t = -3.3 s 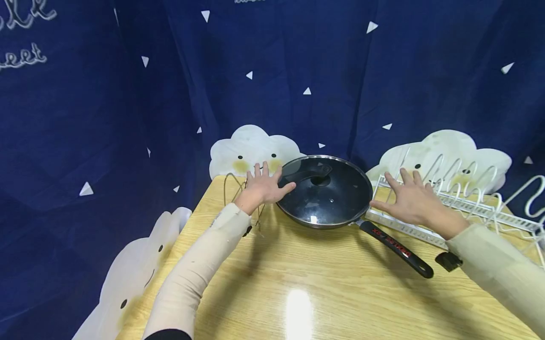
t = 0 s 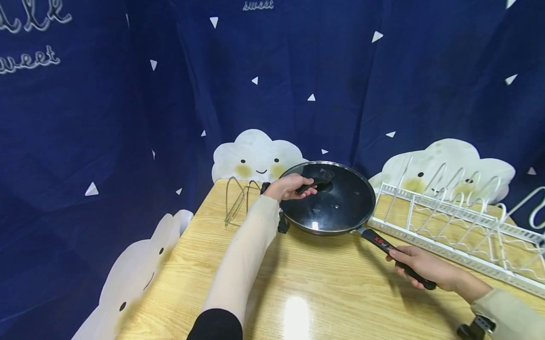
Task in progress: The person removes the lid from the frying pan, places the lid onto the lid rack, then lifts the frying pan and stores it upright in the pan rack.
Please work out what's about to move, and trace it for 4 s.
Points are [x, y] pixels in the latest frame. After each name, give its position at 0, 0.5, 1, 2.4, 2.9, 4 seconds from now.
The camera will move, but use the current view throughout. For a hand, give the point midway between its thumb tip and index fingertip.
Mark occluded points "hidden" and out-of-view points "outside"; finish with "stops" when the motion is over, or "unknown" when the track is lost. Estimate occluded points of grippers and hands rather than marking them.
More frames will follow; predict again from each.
glass lid with black handle: [326, 195] [325, 195] [326, 195] [326, 196] [330, 183] [288, 151]
left hand: [317, 185] [319, 185] [322, 186] [324, 187] [326, 179] [290, 173]
right hand: [390, 256] [391, 259] [390, 262] [388, 264] [388, 251] [345, 220]

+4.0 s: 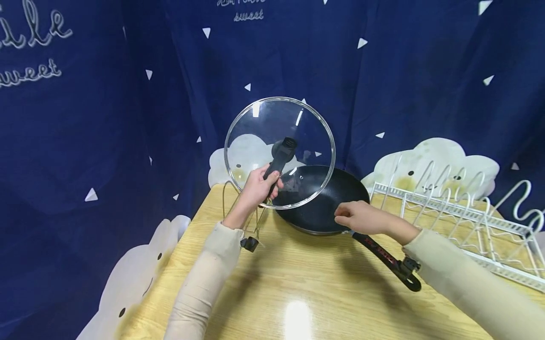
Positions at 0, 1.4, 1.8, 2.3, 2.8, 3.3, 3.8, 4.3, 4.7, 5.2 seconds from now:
glass lid with black handle: [280, 153] [225, 137] [218, 140] [214, 141] [216, 145] [227, 151] [233, 163] [235, 171] [238, 177] [239, 182]
left hand: [282, 174] [248, 172] [243, 173] [240, 173] [242, 175] [249, 180] [256, 189] [257, 195] [258, 200] [259, 201]
right hand: [337, 217] [275, 196] [268, 190] [261, 188] [258, 191] [262, 195] stops

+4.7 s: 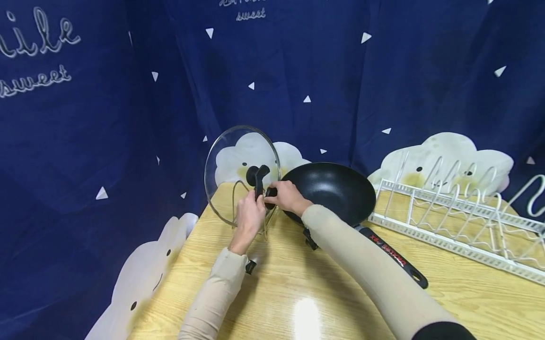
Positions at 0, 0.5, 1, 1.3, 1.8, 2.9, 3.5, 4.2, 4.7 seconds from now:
left hand: [263, 198] [264, 199] [266, 199] [267, 199] [267, 198] [266, 204] [258, 197] [292, 194] [318, 214]
right hand: [268, 194] [268, 194] [268, 195] [269, 193] [269, 194] [268, 195] [280, 189] [336, 194] [370, 213]

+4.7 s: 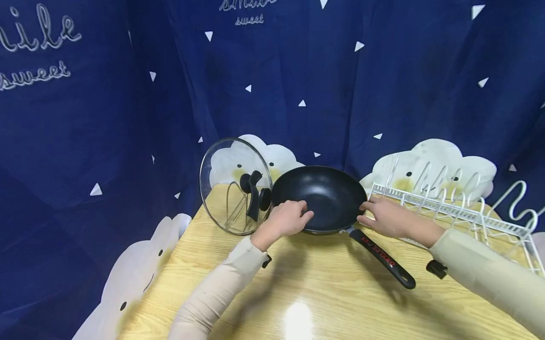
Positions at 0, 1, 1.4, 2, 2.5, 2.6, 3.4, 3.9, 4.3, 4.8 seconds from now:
left hand: [311, 214] [351, 250] [369, 243] [368, 232] [365, 235] [365, 237] [352, 241] [345, 243] [341, 239] [338, 236]
right hand: [361, 214] [388, 262] [385, 266] [378, 260] [370, 264] [368, 264] [348, 272] [334, 269] [326, 267] [319, 272]

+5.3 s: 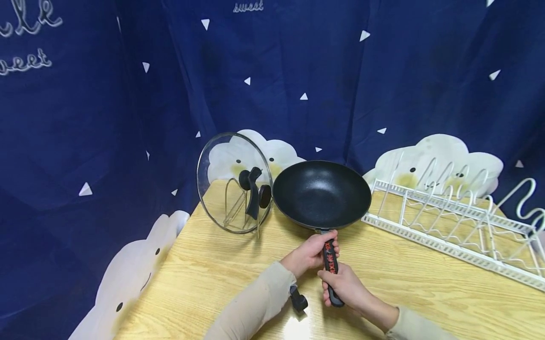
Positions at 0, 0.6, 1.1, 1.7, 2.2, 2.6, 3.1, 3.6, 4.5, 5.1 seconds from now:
black frying pan: [322, 195] [322, 192] [326, 180] [327, 171] [324, 163] [319, 154] [325, 142] [353, 128] [438, 121] [451, 139]
left hand: [339, 235] [340, 231] [345, 225] [346, 224] [346, 224] [346, 221] [353, 221] [371, 220] [421, 228] [431, 240]
right hand: [322, 276] [324, 272] [329, 271] [334, 275] [330, 271] [330, 261] [336, 261] [349, 259] [386, 264] [399, 273]

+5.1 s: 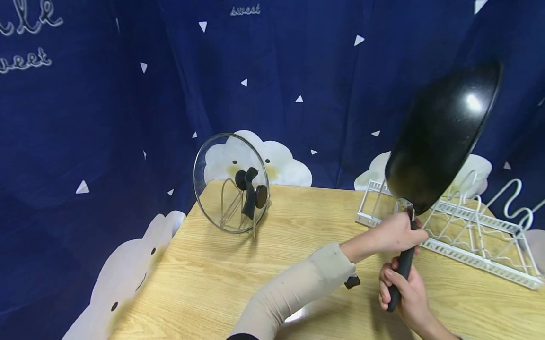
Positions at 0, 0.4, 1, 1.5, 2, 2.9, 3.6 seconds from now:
black frying pan: [440, 140] [436, 150] [435, 155] [434, 164] [435, 170] [430, 175] [430, 177]
right hand: [392, 270] [394, 272] [399, 271] [402, 269] [404, 268] [396, 275] [391, 282]

